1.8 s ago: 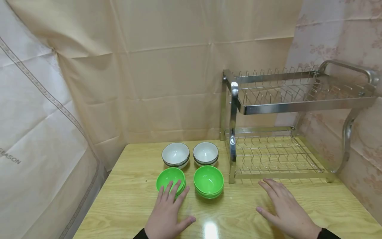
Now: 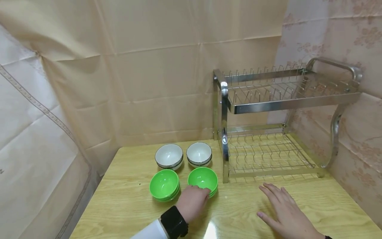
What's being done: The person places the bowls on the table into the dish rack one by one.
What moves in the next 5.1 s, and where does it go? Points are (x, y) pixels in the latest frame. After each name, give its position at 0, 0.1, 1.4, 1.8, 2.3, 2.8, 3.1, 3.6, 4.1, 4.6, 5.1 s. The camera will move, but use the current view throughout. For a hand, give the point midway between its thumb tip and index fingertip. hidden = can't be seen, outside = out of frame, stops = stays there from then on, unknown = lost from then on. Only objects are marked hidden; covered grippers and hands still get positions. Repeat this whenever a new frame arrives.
green plastic bowl: (203, 179) (203, 179) (227, 203) (232, 211) (232, 210) (240, 194) (266, 162) (285, 137) (283, 135) (282, 133) (281, 132)
left hand: (209, 197) (208, 197) (223, 222) (232, 236) (234, 235) (231, 214) (231, 218) (241, 222) (261, 227) (260, 226) (258, 224)
right hand: (259, 199) (259, 199) (248, 210) (244, 227) (246, 229) (248, 206) (275, 168) (293, 140) unknown

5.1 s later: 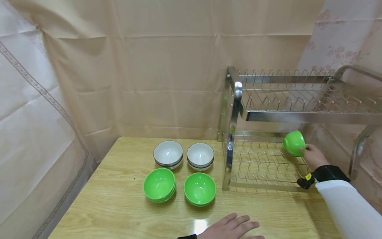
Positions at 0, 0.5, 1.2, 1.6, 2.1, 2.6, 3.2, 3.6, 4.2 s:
green plastic bowl: (200, 189) (200, 189) (200, 189) (200, 189) (200, 189) (200, 189) (199, 189) (199, 189) (223, 217)
left hand: outside outside outside (227, 234) (219, 229) (207, 203) (203, 207) (204, 206) outside
right hand: (303, 147) (305, 148) (300, 149) (261, 186) (245, 215) (245, 223) (245, 224) (246, 225) (241, 237)

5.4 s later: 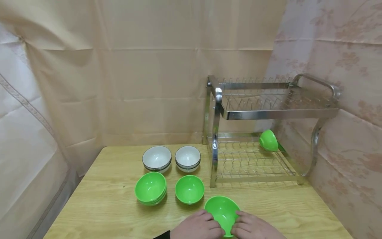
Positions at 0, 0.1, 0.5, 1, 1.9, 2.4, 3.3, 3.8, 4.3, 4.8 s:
green plastic bowl: (222, 214) (222, 213) (235, 192) (258, 152) (254, 140) stops
left hand: outside (224, 235) (228, 222) (244, 228) (246, 228) (246, 226) (237, 222) (219, 213) (212, 208) (199, 203)
right hand: (233, 235) (233, 233) (243, 204) (265, 157) (262, 142) (260, 145) (264, 149) (233, 188) (230, 201) (231, 208)

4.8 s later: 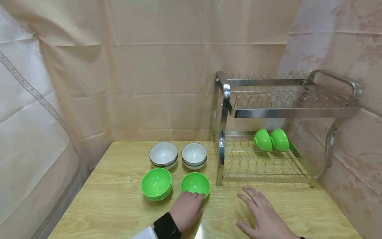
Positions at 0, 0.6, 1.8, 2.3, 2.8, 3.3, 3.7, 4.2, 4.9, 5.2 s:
green plastic bowl: (195, 185) (196, 189) (226, 214) (226, 209) (239, 187) (251, 153) (250, 144) (248, 141) stops
left hand: (204, 201) (200, 209) outside (226, 237) (232, 219) (242, 223) (247, 226) stops
right hand: (237, 208) (235, 211) (231, 238) (232, 234) (246, 198) (258, 158) (255, 149) (254, 144) stops

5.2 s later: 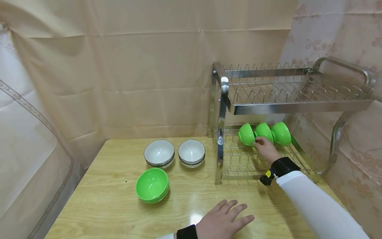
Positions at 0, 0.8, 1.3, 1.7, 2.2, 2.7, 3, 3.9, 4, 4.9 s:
white bowl with dark rim: (192, 151) (192, 151) (192, 151) (192, 151) (192, 151) (191, 151) (191, 152) (192, 152) (192, 149) (204, 179)
left hand: (250, 231) (229, 209) (218, 206) (214, 191) (205, 165) (197, 164) (196, 163) (198, 161) (199, 159) (202, 197)
right hand: (255, 140) (255, 165) (240, 198) (238, 207) (241, 216) (241, 218) (241, 217) (241, 218) (240, 219) (238, 216)

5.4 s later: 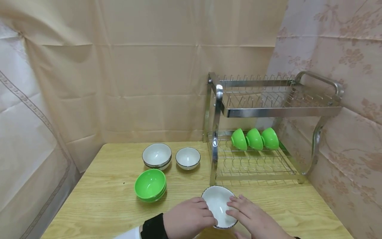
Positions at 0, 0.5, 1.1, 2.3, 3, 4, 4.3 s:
white bowl with dark rim: (219, 206) (221, 211) (222, 204) (230, 146) (225, 140) stops
left hand: (212, 224) (216, 232) (217, 218) (233, 219) (232, 216) (247, 220) (247, 221)
right hand: (230, 221) (229, 231) (230, 223) (233, 148) (228, 142) (227, 140) (230, 141)

